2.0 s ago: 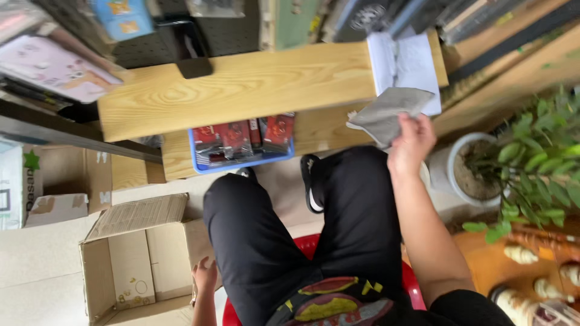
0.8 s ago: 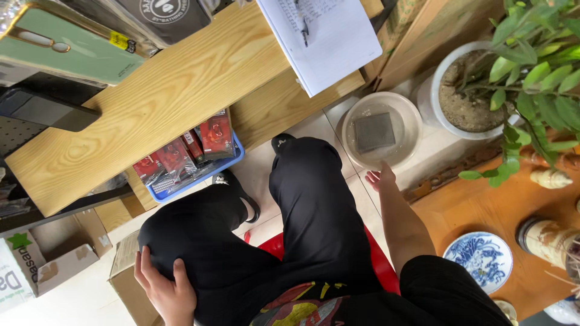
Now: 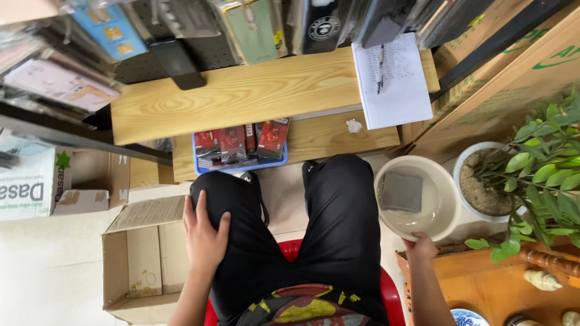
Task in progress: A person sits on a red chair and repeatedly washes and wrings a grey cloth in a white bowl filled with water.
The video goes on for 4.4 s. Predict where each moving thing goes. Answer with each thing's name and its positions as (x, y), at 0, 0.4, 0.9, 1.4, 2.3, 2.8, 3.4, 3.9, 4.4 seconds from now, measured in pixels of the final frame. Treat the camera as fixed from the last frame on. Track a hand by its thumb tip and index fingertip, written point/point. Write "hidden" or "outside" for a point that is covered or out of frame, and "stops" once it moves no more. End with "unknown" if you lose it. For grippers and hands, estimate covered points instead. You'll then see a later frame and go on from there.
grey cloth: (401, 192) (429, 205) (366, 171) (268, 187) (271, 193) (278, 194) (291, 193) (286, 191) (285, 195)
white plastic bowl: (417, 198) (457, 204) (380, 162) (270, 191) (277, 204) stops
left hand: (227, 219)/(203, 196) (232, 230)/(208, 206) (215, 227)/(212, 210) (215, 188)/(207, 167) (232, 187)/(231, 167) (250, 193)/(250, 189) (274, 212)/(270, 215) (269, 194)/(279, 192) (272, 200)/(260, 186)
right hand: (414, 236)/(417, 237) (467, 262)/(479, 254) (419, 226)/(424, 218) (313, 223)/(321, 214) (276, 231)/(270, 210) (289, 175)/(293, 173) (298, 167)/(298, 166) (292, 178)/(291, 178) (294, 196)/(299, 186)

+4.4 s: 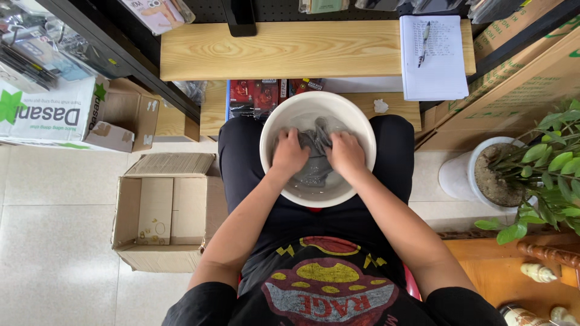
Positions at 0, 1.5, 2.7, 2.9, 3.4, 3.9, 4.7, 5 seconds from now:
grey cloth: (315, 154) (308, 163) (317, 139) (311, 148) (316, 160) (316, 151) (320, 158) (321, 159)
left hand: (307, 152)/(296, 139) (306, 126)/(308, 132) (311, 119)/(314, 123) (307, 119)/(317, 127) (312, 133)/(322, 140) (303, 144)/(290, 138) (317, 134)/(324, 144) (320, 134)/(327, 145)
right hand: (327, 153)/(333, 145) (307, 138)/(308, 151) (325, 120)/(323, 128) (312, 125)/(311, 139) (316, 125)/(317, 138) (328, 145)/(340, 141) (321, 125)/(318, 132) (323, 124)/(320, 130)

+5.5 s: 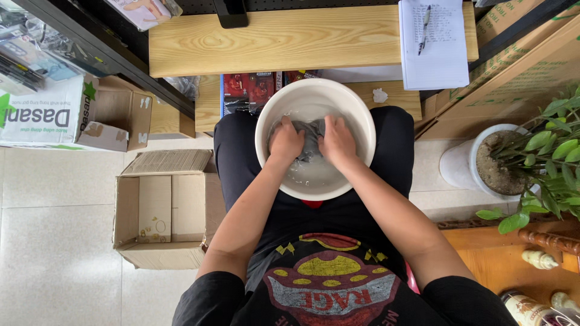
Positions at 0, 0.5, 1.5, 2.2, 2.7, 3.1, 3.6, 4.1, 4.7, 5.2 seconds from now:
grey cloth: (311, 139) (309, 137) (306, 152) (309, 140) (311, 135) (312, 139) (314, 134) (314, 143) (314, 143) (312, 131)
left hand: (303, 135)/(288, 127) (296, 114)/(301, 124) (297, 120)/(306, 131) (296, 118)/(296, 123) (299, 148)/(300, 130) (302, 141)/(300, 138) (291, 125)/(294, 120) (304, 143)/(296, 128) (312, 124)/(316, 131) (307, 123)/(315, 131)
right hand: (321, 143)/(328, 130) (318, 120)/(320, 128) (306, 129)/(303, 147) (319, 131)/(329, 124) (324, 154)/(318, 137) (324, 139)/(323, 136) (331, 112)/(328, 112) (323, 144)/(327, 128) (322, 113)/(320, 122) (322, 118)/(317, 130)

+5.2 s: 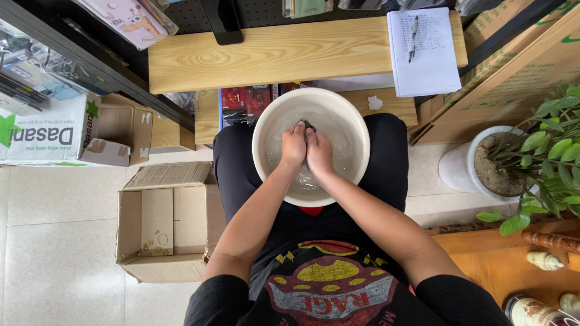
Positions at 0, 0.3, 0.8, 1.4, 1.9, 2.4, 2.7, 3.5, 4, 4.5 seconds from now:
grey cloth: (307, 136) (309, 140) (309, 135) (306, 135) (313, 160) (309, 142) (306, 145) (314, 155) (317, 160) (310, 151)
left hand: (302, 128)/(310, 135) (305, 125)/(312, 136) (296, 139)/(283, 136) (299, 121)/(302, 129) (309, 129)/(315, 141) (305, 135)/(296, 143) (302, 156)/(292, 154) (302, 155)/(302, 162) (318, 141)/(323, 152) (295, 148)/(287, 142)
right hand: (316, 122)/(312, 135) (307, 130)/(302, 142) (322, 151)/(333, 140) (308, 132)/(308, 138) (313, 132)/(308, 141) (309, 154)/(317, 135) (322, 167)/(318, 150) (325, 151)/(324, 145) (326, 120)/(319, 136) (324, 155)/(323, 140)

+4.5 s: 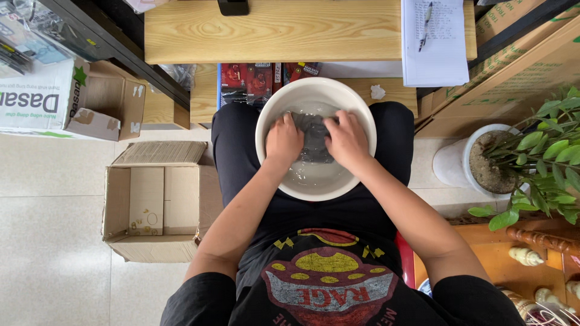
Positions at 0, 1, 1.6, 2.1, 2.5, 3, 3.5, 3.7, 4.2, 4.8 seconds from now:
grey cloth: (314, 138) (307, 140) (315, 134) (312, 121) (307, 129) (302, 119) (312, 116) (309, 111) (324, 129) (311, 124)
left hand: (298, 134)/(290, 127) (292, 143)/(293, 140) (292, 127)/(290, 128) (285, 111)/(285, 110) (309, 125)/(302, 114) (300, 126)/(287, 108) (313, 135)/(310, 111) (312, 127)/(312, 110) (305, 148)/(331, 121) (300, 123)/(301, 126)
right hand: (328, 143)/(328, 127) (324, 144)/(325, 136) (336, 130)/(338, 132) (340, 116)/(340, 115) (308, 117)/(305, 113) (308, 139)/(309, 111) (318, 130)/(314, 103) (307, 120)/(312, 100) (312, 151)/(311, 142) (310, 140)/(317, 141)

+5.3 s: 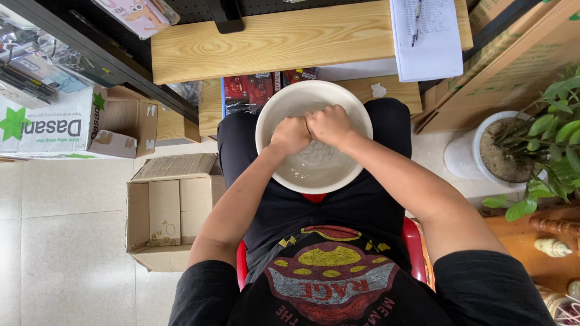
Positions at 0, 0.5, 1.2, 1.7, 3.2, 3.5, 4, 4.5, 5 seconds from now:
grey cloth: (308, 129) (306, 133) (322, 143) (302, 133) (301, 133) (301, 132) (299, 132) (305, 133) (313, 140)
left hand: (305, 139)/(302, 141) (312, 148)/(307, 132) (312, 138)/(314, 130) (298, 143)/(297, 144) (298, 135)/(296, 135) (306, 140)/(304, 146) (307, 149)/(299, 151) (316, 150)/(308, 127) (307, 140)/(307, 137)
right hand: (314, 124)/(316, 127) (313, 131)/(312, 129) (316, 166)/(324, 157) (311, 139)/(314, 143) (309, 136)/(313, 140) (302, 127)/(307, 132) (298, 122)/(304, 125) (316, 136)/(308, 127) (314, 157)/(321, 150)

